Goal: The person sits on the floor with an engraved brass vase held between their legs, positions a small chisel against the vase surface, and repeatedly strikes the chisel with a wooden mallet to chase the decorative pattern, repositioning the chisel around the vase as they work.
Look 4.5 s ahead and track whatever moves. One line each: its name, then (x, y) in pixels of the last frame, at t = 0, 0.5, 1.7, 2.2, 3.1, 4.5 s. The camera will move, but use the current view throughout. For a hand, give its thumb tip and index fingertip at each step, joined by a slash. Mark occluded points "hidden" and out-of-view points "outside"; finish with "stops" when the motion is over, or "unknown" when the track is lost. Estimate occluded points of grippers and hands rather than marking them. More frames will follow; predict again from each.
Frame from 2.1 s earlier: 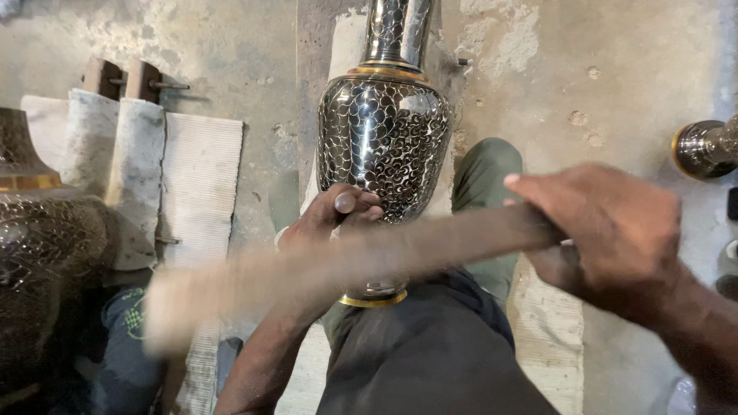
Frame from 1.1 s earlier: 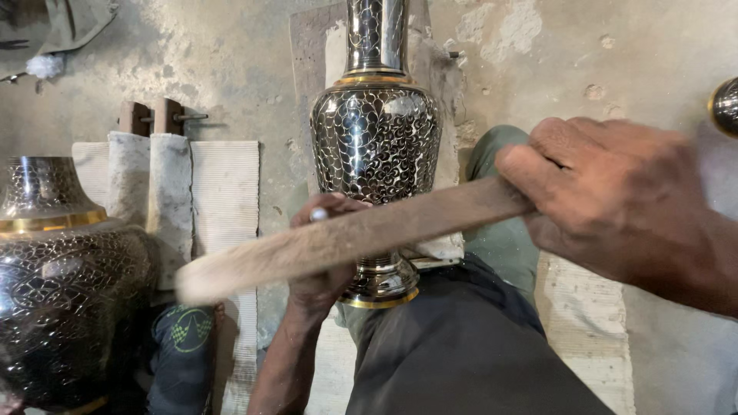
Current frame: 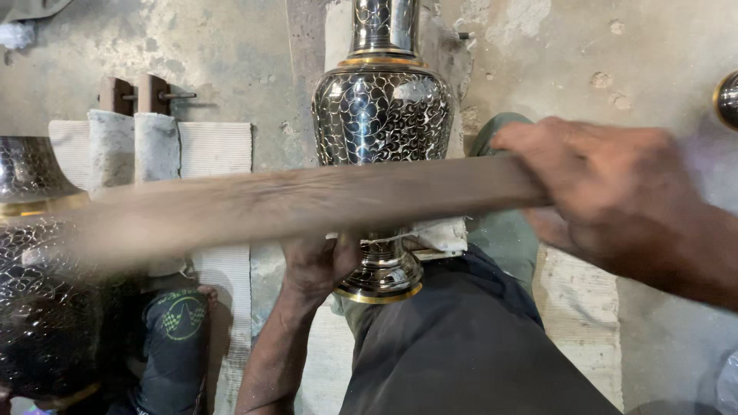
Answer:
flat wooden mallet stick: (357, 198) (345, 225) (374, 240) (408, 204) (401, 206) (474, 119)
left hand: (360, 217)/(359, 205) (354, 219)/(354, 201) (373, 224)/(369, 209) (355, 231)/(363, 216) (355, 228)/(363, 213) (369, 186)/(357, 167)
right hand: (515, 185)/(493, 133) (502, 180)/(481, 144) (525, 182)/(503, 134) (530, 170)/(508, 135) (540, 181)/(508, 127) (560, 149)/(564, 106)

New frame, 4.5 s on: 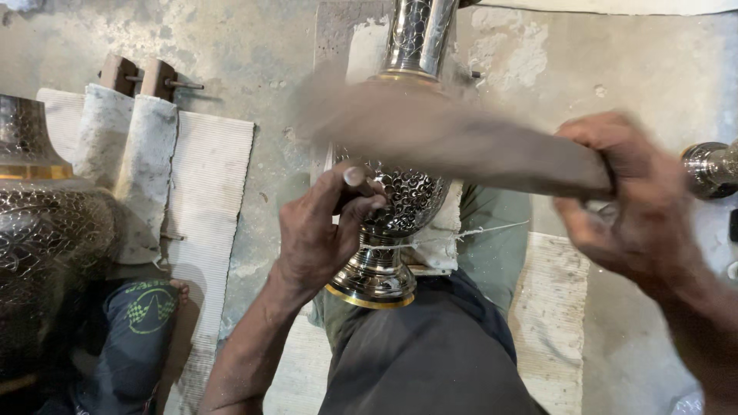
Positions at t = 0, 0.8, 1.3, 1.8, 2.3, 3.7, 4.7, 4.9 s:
flat wooden mallet stick: (479, 148) (421, 156) (407, 144) (396, 123) (413, 159) (412, 158) (397, 189) (402, 185)
small metal chisel: (362, 184) (356, 189) (351, 182) (351, 179) (352, 192) (345, 198) hidden hidden
left hand: (373, 196)/(365, 175) (367, 192)/(356, 167) (353, 193)/(354, 169) (351, 194)/(354, 170) (357, 198)/(357, 184) (363, 205)/(354, 176) (359, 221)/(342, 187) (359, 220)/(339, 196)
right hand: (552, 186)/(561, 147) (536, 165)/(510, 111) (530, 154)/(485, 108) (522, 163)/(489, 115) (537, 159)/(503, 122) (562, 171)/(536, 112) (521, 179)/(494, 146) (526, 182)/(502, 148)

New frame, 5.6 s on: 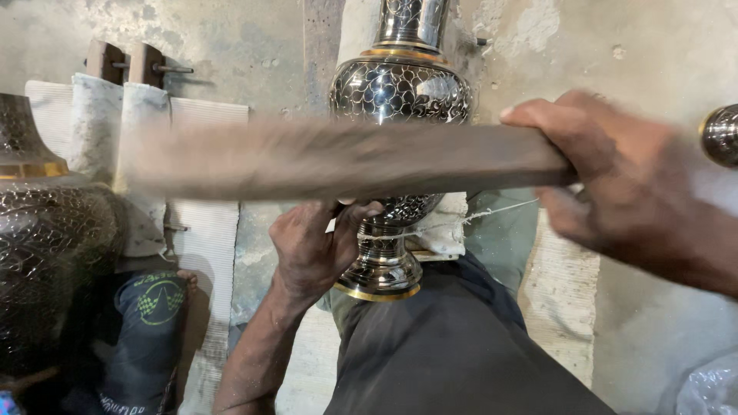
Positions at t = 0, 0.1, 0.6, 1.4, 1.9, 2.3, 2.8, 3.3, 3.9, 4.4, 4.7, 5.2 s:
flat wooden mallet stick: (386, 159) (411, 180) (404, 168) (438, 172) (458, 203) (448, 196) (489, 109) (447, 165) (445, 170) (482, 114) (522, 98) (619, 38)
small metal chisel: (348, 202) hidden hidden hidden hidden hidden (387, 203) (394, 204) (390, 191) (387, 179) (395, 171) (422, 146)
left hand: (367, 204)/(350, 177) (367, 206)/(355, 189) (355, 210)/(360, 193) (358, 209)/(361, 191) (359, 222)/(372, 207) (361, 219)/(381, 201) (369, 208)/(382, 185) (373, 213)/(388, 202) (370, 204)/(388, 189) (368, 195)/(379, 157) (376, 192)/(384, 156) (399, 178)/(410, 141)
right hand: (555, 161)/(525, 117) (551, 162)/(522, 122) (550, 160)/(519, 115) (583, 153)/(551, 115) (582, 162)/(563, 122) (602, 159)/(579, 129) (594, 174)/(624, 122) (584, 148)/(559, 112) (587, 148)/(565, 109) (605, 136)/(597, 89) (626, 125)/(616, 84) (687, 129)/(691, 60)

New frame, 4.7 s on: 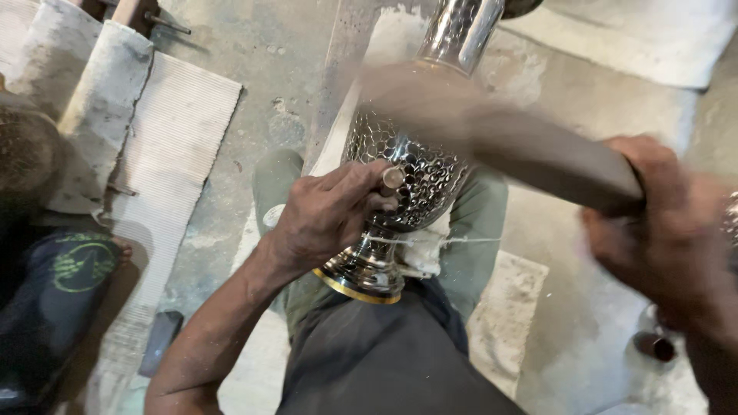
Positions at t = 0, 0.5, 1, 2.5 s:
flat wooden mallet stick: (519, 144) (597, 118) (598, 157) (600, 163)
small metal chisel: (392, 181) (422, 164) (436, 159) (439, 152)
left hand: (366, 197)/(387, 164) (391, 190)/(414, 156) (404, 181)/(427, 143) (415, 176)/(454, 141)
right hand: (596, 188)/(600, 151) (633, 204)/(647, 149) (649, 193)/(681, 155) (690, 194)/(702, 155)

